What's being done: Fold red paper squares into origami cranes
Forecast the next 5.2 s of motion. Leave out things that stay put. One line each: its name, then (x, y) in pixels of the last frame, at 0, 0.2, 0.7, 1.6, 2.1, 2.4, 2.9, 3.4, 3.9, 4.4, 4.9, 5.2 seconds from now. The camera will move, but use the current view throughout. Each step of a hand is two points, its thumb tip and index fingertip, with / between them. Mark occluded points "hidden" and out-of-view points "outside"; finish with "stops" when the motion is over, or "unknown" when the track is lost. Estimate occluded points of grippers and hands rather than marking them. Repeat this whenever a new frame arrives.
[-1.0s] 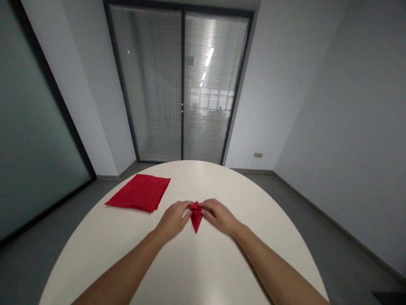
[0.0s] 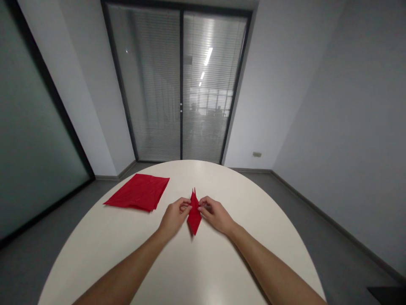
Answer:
partly folded red origami crane: (194, 213) (195, 214) (195, 204) (200, 201) (198, 200) (197, 200) (197, 199) (197, 199) (197, 199) (194, 198) (196, 201) (197, 203)
left hand: (192, 206)/(192, 204) (191, 205)/(191, 203) (194, 206)/(193, 204) (197, 209)/(193, 201) (197, 208)/(194, 205) (196, 206)/(194, 204) (197, 207)/(195, 204) (195, 206)/(193, 206) (195, 206)/(192, 204) (200, 209)/(198, 203) (196, 207)/(193, 204) (195, 208)/(193, 206)
right hand: (199, 208)/(198, 207) (203, 206)/(198, 206) (199, 207)/(200, 205) (201, 204)/(203, 201) (196, 213)/(198, 203) (198, 211)/(200, 202) (199, 209)/(202, 202) (200, 208)/(203, 199) (199, 207)/(199, 203) (198, 208)/(197, 206) (199, 206)/(203, 192) (200, 208)/(203, 198)

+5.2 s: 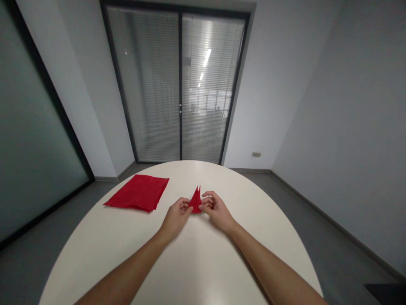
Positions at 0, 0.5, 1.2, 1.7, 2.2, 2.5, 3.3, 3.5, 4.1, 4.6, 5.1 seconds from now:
partly folded red origami crane: (196, 202) (195, 206) (195, 210) (195, 210) (194, 209) (194, 211) (197, 204) (198, 204) (197, 206) (194, 208) (195, 209)
left hand: (194, 207)/(192, 205) (191, 211)/(192, 206) (190, 212)/(194, 213) (191, 213)/(190, 209) (190, 215)/(190, 211) (190, 213)/(191, 209) (193, 206)/(194, 207) (192, 205)/(195, 203) (191, 206)/(192, 202) stops
right hand: (199, 206)/(202, 197) (198, 211)/(198, 210) (201, 211)/(196, 215) (199, 212)/(197, 207) (200, 214)/(197, 207) (200, 215)/(197, 206) (197, 206)/(197, 206) (200, 203)/(198, 201) (199, 205)/(195, 203) (203, 200)/(202, 198) (206, 200)/(207, 201)

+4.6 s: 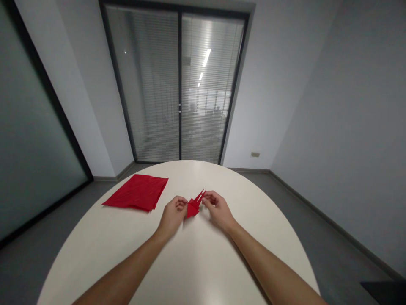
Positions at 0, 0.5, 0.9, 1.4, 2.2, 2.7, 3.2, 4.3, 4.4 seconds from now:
right hand: (202, 199)/(201, 197) (205, 200)/(206, 200) (206, 195)/(206, 199) (204, 197)/(204, 198) (203, 199)/(204, 195) (202, 200)/(201, 193) (203, 197)/(201, 198) (198, 206)/(200, 196) (198, 207)/(202, 199)

